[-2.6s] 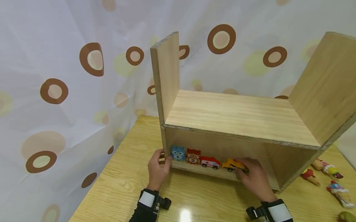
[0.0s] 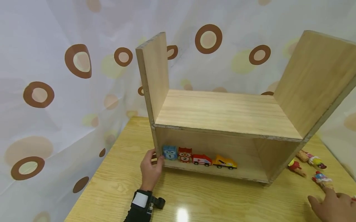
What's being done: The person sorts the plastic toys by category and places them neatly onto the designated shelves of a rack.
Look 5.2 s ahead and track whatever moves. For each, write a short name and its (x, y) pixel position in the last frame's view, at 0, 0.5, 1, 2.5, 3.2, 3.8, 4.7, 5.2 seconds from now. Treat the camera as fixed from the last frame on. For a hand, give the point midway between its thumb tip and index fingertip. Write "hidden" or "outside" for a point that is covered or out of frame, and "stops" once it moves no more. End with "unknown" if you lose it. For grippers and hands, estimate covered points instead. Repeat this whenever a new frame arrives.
green-haired doll in pink: hidden hidden (316, 195) (259, 158) (250, 159) (246, 163) (244, 165) (244, 165)

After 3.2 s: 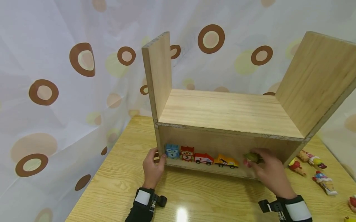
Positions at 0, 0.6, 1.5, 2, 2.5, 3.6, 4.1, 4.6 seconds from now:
green-haired doll in pink: (251, 158) (247, 162) (245, 164) stops
yellow duck toy: hidden hidden hidden outside outside outside (345, 214) (338, 209)
right hand: (251, 155) (246, 159) (254, 161) (282, 171) (299, 173) unknown

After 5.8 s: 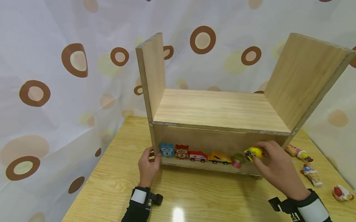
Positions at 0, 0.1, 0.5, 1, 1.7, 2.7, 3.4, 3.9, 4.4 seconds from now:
yellow duck toy: (254, 154) (252, 152) (252, 153) (252, 158) (251, 161) stops
right hand: (254, 151) (253, 150) (252, 149) (252, 155) (253, 158) (285, 150) (300, 156) (281, 155) (281, 157)

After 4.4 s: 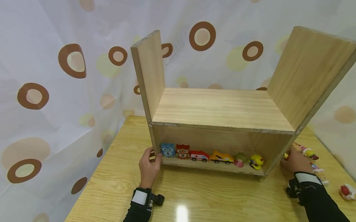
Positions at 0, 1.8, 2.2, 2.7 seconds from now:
yellow and red alien ice-cream figure: (287, 155) (307, 117) (232, 104) (174, 100)
right hand: (285, 155) (290, 110) (230, 106) (178, 102)

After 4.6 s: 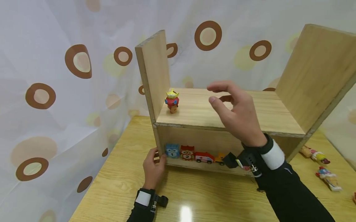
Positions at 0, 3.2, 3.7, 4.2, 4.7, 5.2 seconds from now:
blue and white ice-cream figure: (329, 179) hidden hidden (326, 118) (223, 97) (191, 99)

